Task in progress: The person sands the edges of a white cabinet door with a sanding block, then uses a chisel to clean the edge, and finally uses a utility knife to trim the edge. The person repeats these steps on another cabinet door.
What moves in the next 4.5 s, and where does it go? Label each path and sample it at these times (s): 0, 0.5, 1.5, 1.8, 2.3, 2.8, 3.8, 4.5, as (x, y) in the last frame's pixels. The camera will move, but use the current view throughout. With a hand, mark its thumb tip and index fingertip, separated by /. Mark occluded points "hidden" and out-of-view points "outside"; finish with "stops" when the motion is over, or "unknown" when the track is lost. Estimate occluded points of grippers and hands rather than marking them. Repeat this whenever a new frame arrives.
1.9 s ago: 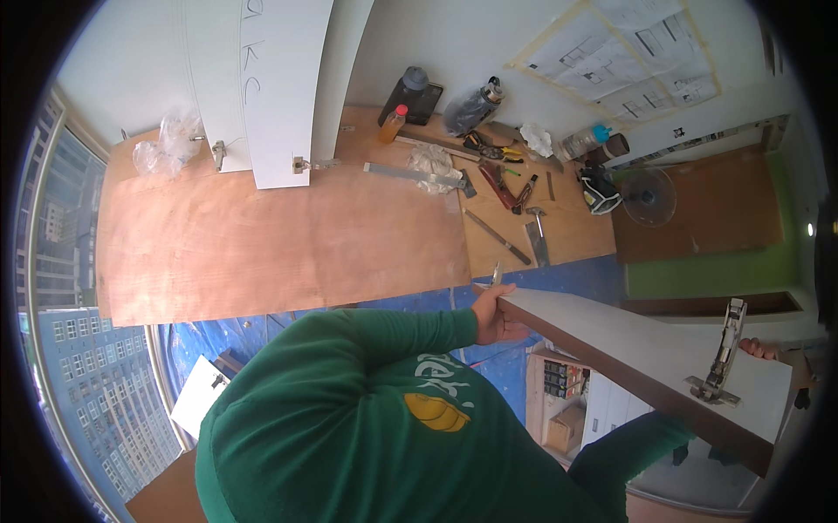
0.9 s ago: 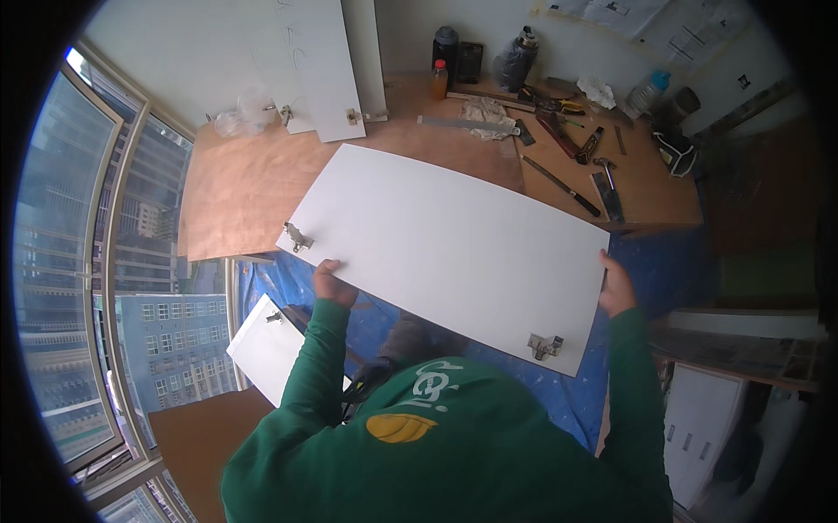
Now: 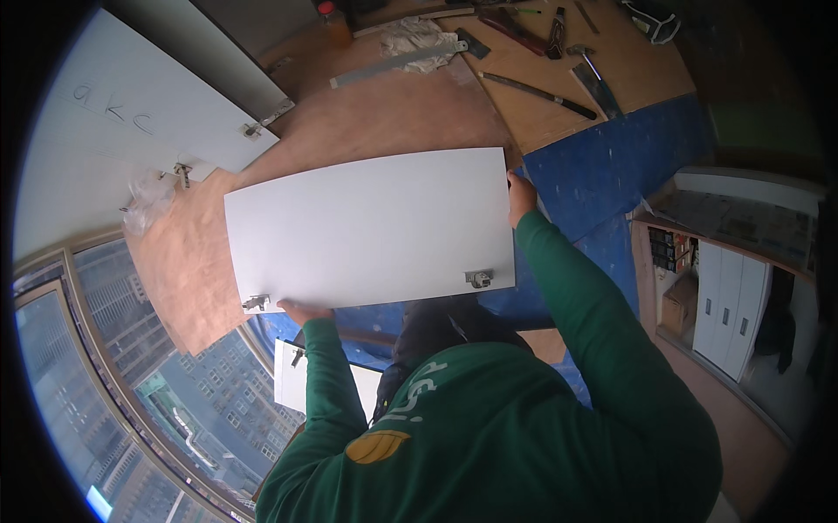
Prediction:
white cabinet door with hinges: (371, 229) (368, 229) (392, 222) (381, 225) (405, 208) (407, 221) hidden (399, 230)
long metal file with black handle: (541, 94) (541, 94) (541, 94) (541, 94) (541, 94) (541, 94) (553, 140) (512, 172)
left hand: (276, 298)/(290, 271) (278, 299)/(297, 283) (412, 140)/(387, 126) unknown
right hand: (508, 169)/(499, 175) (514, 226)/(500, 243) (513, 229)/(500, 243) (513, 234)/(501, 244) (490, 215)/(481, 218) (498, 227)/(493, 234) (553, 167)/(550, 169) (535, 201)/(532, 211)

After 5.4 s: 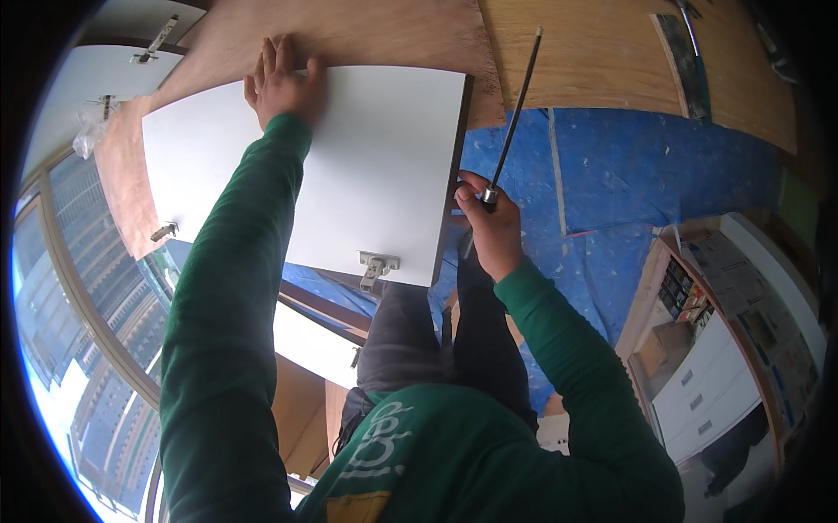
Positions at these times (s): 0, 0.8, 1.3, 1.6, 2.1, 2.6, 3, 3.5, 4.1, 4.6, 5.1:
white cabinet door with hinges: (308, 177) (283, 195) (285, 187) (279, 189) (256, 180) (258, 179) (257, 197) (265, 209) (268, 198) stops
long metal file with black handle: (508, 137) (498, 189) (503, 199) (498, 209) (462, 184) (439, 193) (423, 206) (413, 229) (460, 176) (476, 168) (406, 120)
left hand: (310, 58)/(280, 36) (314, 66)/(278, 40) (212, 239)/(229, 225) (203, 233)/(223, 217) (186, 216)/(210, 208) (177, 208)/(200, 233) (276, 133)/(263, 121) (289, 86)/(265, 63) (295, 87)/(267, 61) (288, 87)/(260, 62) (286, 92)/(262, 66)
right hand: (461, 186)/(460, 178) (453, 191)/(450, 187) (464, 198)/(460, 188) (457, 204)/(450, 194) (416, 184)/(407, 170) (390, 197)/(390, 185) (379, 220)/(377, 203) (373, 242)/(372, 227) (450, 226)/(447, 225) (439, 214)/(438, 194) (409, 180)/(400, 149)

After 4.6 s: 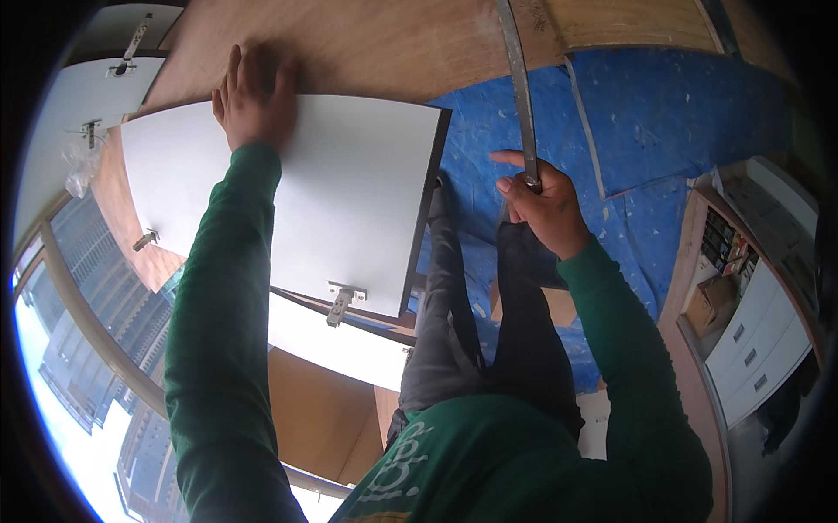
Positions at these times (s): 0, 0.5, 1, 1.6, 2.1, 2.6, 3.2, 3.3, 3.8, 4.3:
white cabinet door with hinges: (284, 196) (283, 196) (284, 198) (286, 213) (286, 210) (289, 205) (290, 218) (291, 217) hidden hidden
long metal file with black handle: (526, 124) (438, 75) (448, 96) (453, 124) (528, 179) (519, 183) (474, 193) (467, 197) (481, 188) (481, 183)
left hand: (290, 62)/(252, 43) (288, 68)/(255, 47) (286, 72)/(254, 47) (289, 77)/(255, 52) (298, 83)/(266, 54) stops
right hand: (498, 179)/(490, 158) (458, 142)/(440, 108) (435, 161)/(445, 159) (417, 179)/(439, 191) (553, 235)/(545, 204) (558, 242)/(543, 183) (435, 219)/(433, 227) (430, 223)/(439, 240) (445, 225)/(450, 221) (499, 220)/(492, 205)

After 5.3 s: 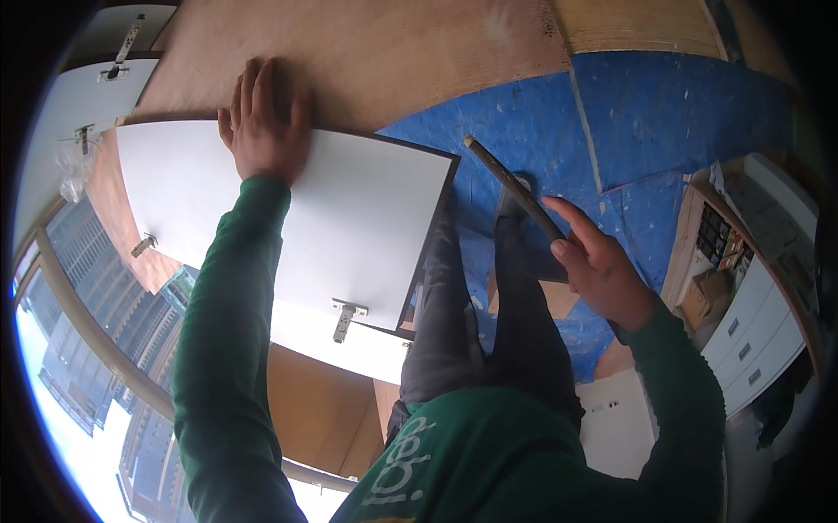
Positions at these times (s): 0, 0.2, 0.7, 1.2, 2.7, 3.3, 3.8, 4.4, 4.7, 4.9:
long metal file with black handle: (530, 207) (512, 203) (487, 189) (487, 184) (490, 139) (517, 144) (501, 203) (498, 174) (488, 170) (489, 187)
right hand: (559, 244)/(546, 217) (538, 239)/(524, 200) (512, 226)/(495, 187) (506, 210)/(488, 177) (459, 172)/(456, 156) (465, 170)/(463, 163) (523, 239)/(504, 184) (519, 214)/(495, 160) (506, 201)/(482, 154) (505, 213)/(481, 162)

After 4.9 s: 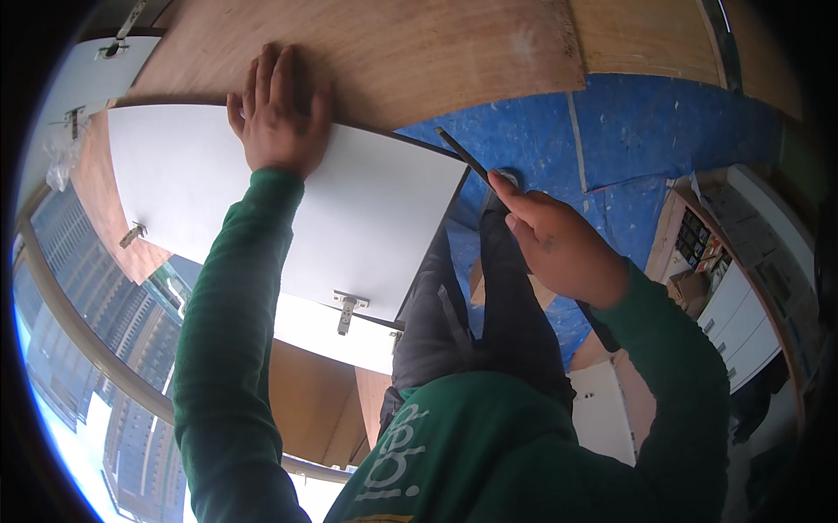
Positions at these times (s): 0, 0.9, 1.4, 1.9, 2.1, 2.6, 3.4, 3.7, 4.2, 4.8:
long metal file with black handle: (498, 192) (483, 165) (482, 183) (484, 182) (506, 203) (485, 181) (483, 147) (500, 144) (482, 151) (507, 198)
right hand: (511, 217)/(492, 168) (500, 193)/(480, 157) (497, 208)/(484, 172) (487, 208)/(481, 165) (483, 196)/(474, 181) (464, 166)/(461, 152) (457, 173)/(457, 157) (464, 172)/(463, 158) (466, 185)/(454, 160) (517, 224)/(510, 179)

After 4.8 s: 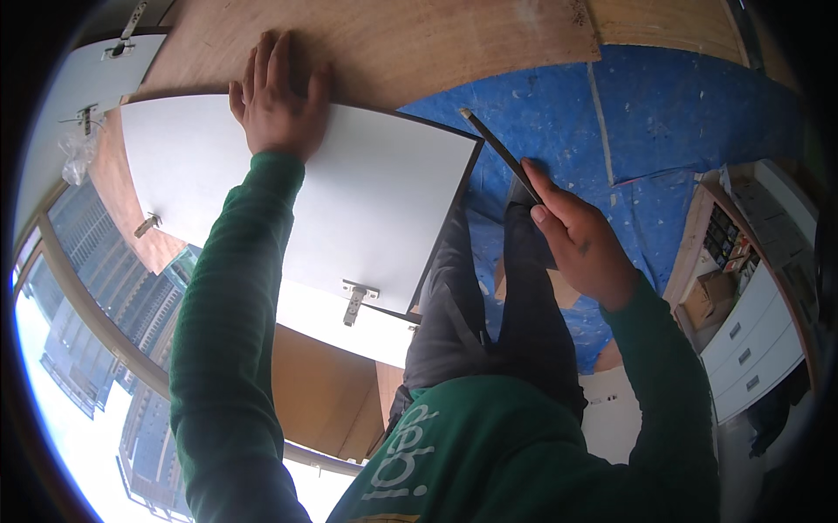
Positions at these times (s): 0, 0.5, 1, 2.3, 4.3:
white cabinet door with hinges: (300, 197) (301, 195) (304, 196) (273, 187) (301, 186)
long metal file with black handle: (524, 179) (518, 177) (502, 154) outside outside
right hand: (535, 208)/(526, 158) (528, 199)/(515, 153) (513, 181)/(502, 149) outside unknown

